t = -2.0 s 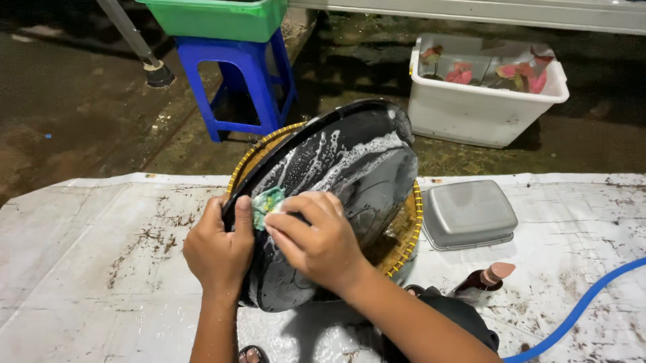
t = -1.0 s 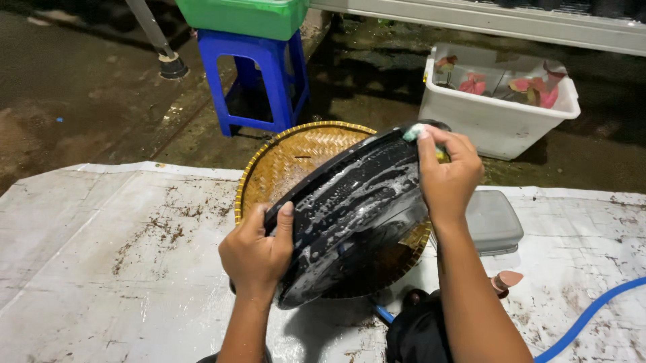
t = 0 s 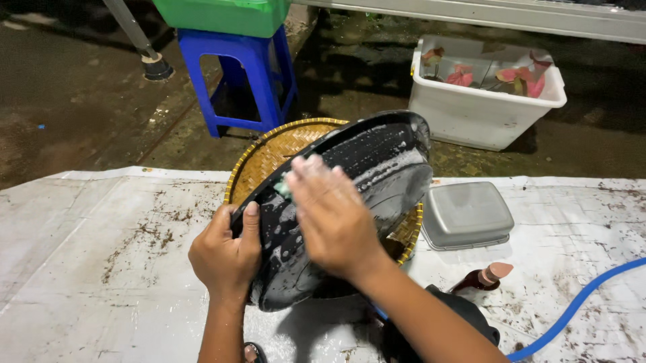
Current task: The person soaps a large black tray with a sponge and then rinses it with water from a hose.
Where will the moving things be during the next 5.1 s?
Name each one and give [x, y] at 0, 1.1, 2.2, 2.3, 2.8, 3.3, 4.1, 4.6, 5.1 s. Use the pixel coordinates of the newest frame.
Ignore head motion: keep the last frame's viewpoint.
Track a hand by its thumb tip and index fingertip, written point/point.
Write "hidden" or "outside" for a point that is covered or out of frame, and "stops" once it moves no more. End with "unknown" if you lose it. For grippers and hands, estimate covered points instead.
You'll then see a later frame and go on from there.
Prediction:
green sponge: [288, 187] [341, 146] [366, 131] [370, 134] [395, 124] [405, 126] [258, 214] [323, 146] [282, 179]
left hand: [251, 204]/[244, 219] [251, 209]/[243, 224] [247, 208]/[240, 221] [249, 207]/[242, 220] [242, 207]/[237, 222] [312, 140]/[298, 148] [221, 231]/[232, 227] [244, 215]/[226, 248] [246, 223]/[230, 257]
right hand: [305, 207]/[287, 178] [343, 170]/[330, 144] [376, 150]/[370, 121] [377, 152]/[374, 122] [403, 142]/[398, 117] [411, 144]/[408, 122] [269, 247]/[249, 226] [334, 159]/[324, 140] [297, 205]/[275, 185]

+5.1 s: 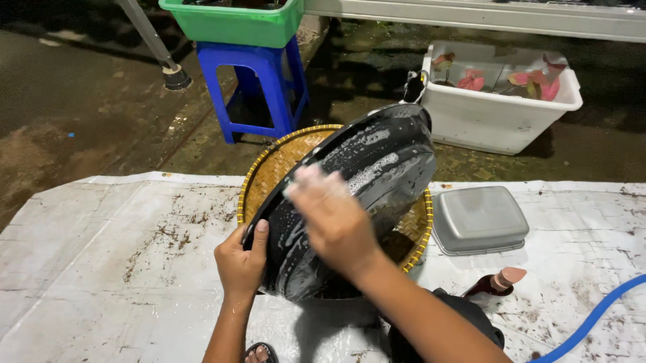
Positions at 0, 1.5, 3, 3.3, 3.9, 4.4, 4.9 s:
large round black tray: [341, 202] [348, 207] [345, 205] [345, 206] [341, 204] [338, 206] [322, 211]
green sponge: [297, 182] [372, 141] [354, 148] [354, 148] [377, 133] [338, 156] [357, 145]
left hand: [262, 224]/[247, 256] [271, 224]/[263, 250] [258, 224]/[258, 245] [259, 223]/[258, 248] [252, 227]/[253, 248] [246, 225]/[246, 247] [247, 198]/[233, 189]
right hand: [311, 205]/[290, 186] [384, 153]/[373, 139] [358, 175]/[338, 164] [366, 159]/[351, 147] [389, 150]/[378, 127] [357, 173]/[338, 156] [361, 171]/[351, 147]

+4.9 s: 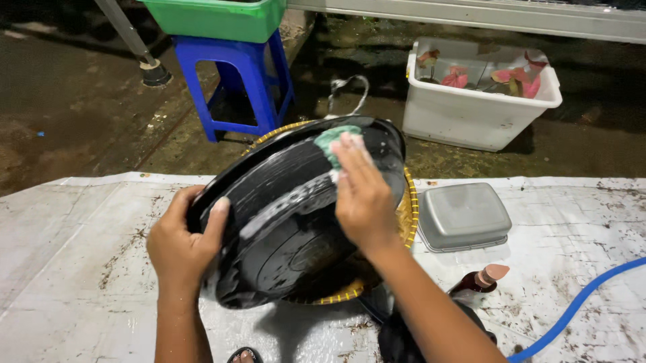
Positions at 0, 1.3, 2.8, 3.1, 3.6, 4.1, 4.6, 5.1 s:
large round black tray: [303, 212] [333, 195] [329, 196] [326, 197] [329, 199] [329, 201] [319, 202] [322, 201]
green sponge: [337, 143] [354, 130] [304, 165] [369, 126] [349, 140] [313, 166] [350, 141] [363, 134]
left hand: [222, 200]/[207, 190] [247, 207]/[249, 231] [266, 219]/[251, 240] [262, 221]/[248, 243] [268, 225]/[253, 246] [257, 229]/[244, 247] [238, 230]/[229, 251] [248, 233]/[238, 253]
right hand: [342, 170]/[331, 145] [362, 157]/[353, 132] [302, 210]/[283, 189] [372, 148]/[370, 129] [347, 160]/[338, 151] [309, 198]/[301, 186] [355, 163]/[348, 151] [365, 154]/[361, 133]

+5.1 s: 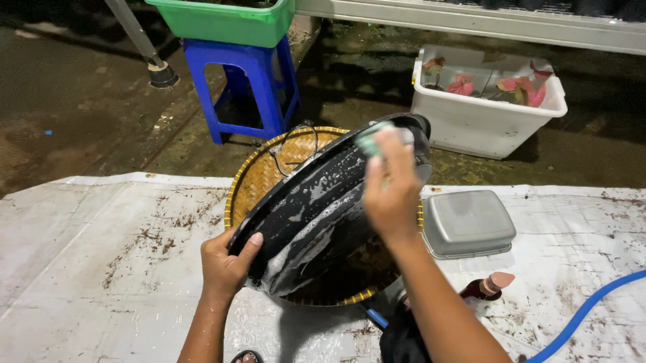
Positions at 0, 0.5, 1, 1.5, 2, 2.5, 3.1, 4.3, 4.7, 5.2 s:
large round black tray: [331, 205] [333, 207] [329, 206] [324, 204] [302, 227] [350, 195] [364, 209] stops
green sponge: [376, 139] [392, 137] [402, 133] [388, 133] [306, 185] [286, 203] [299, 194] [310, 178] [402, 127] [372, 143]
left hand: [257, 234]/[247, 254] [256, 234]/[246, 253] [252, 234]/[243, 255] [238, 232]/[239, 248] [256, 205]/[199, 165] [250, 216]/[254, 225] [262, 212]/[264, 225] [268, 218]/[267, 233] [275, 219]/[272, 239] [279, 221]/[273, 238]
right hand: [377, 158]/[374, 138] [396, 155]/[391, 134] [407, 148]/[406, 128] [397, 154]/[395, 125] [321, 213]/[310, 179] [293, 227]/[289, 192] [323, 203]/[299, 190] [318, 208]/[296, 192] [407, 146]/[404, 130] [384, 158]/[373, 144]

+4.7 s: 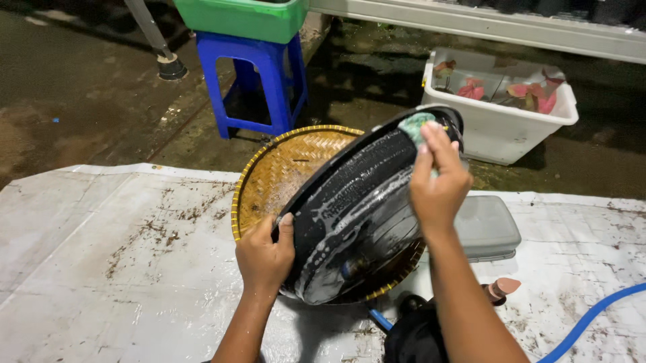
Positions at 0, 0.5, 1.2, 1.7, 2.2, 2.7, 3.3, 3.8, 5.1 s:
large round black tray: [368, 205] [372, 207] [375, 210] [372, 207] [369, 204] [366, 204] [366, 203] [364, 200] [307, 279]
green sponge: [418, 129] [389, 143] [415, 138] [396, 138] [343, 173] [338, 179] [310, 203] [300, 211] [342, 231]
left hand: [286, 216]/[282, 236] [290, 218]/[283, 235] [295, 222]/[287, 239] [286, 218]/[283, 237] [282, 216]/[276, 237] [284, 215]/[279, 238] [286, 217]/[280, 236] [280, 218]/[279, 237] [213, 287]/[223, 296]
right hand: [422, 148]/[420, 132] [399, 159]/[389, 144] [417, 144]/[416, 135] [399, 154]/[398, 148] [346, 196]/[345, 194] [340, 202]/[336, 195] [313, 226]/[306, 219] [308, 224]/[299, 195] [349, 236]/[340, 225]

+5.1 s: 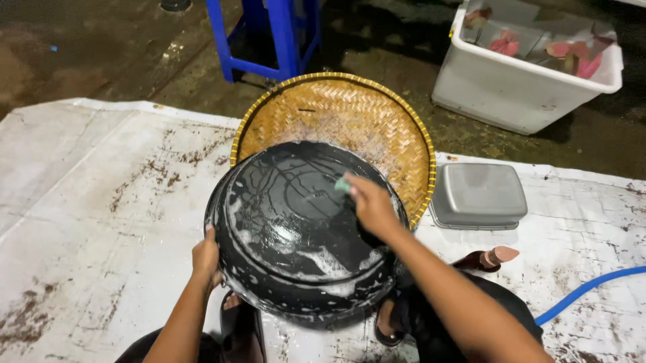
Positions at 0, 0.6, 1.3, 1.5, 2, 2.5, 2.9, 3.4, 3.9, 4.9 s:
large round black tray: [306, 230] [309, 217] [322, 192] [323, 191] [319, 193] [323, 194] stops
green sponge: [345, 185] [297, 255] [312, 245] [353, 210] [341, 232] [332, 238] [360, 201] [387, 190] [362, 212] [343, 207]
left hand: [212, 228]/[222, 237] [265, 222]/[220, 211] [282, 221]/[236, 214] [283, 225]/[237, 216] [296, 208]/[241, 211] [299, 200]/[247, 208] stops
right hand: [351, 191]/[343, 178] [311, 268]/[296, 254] [329, 262]/[311, 243] [374, 226]/[356, 207] [360, 247]/[341, 229] [346, 257]/[330, 240] [371, 217]/[359, 198] [387, 200]/[383, 187] [374, 220]/[361, 208] [354, 214]/[342, 205]

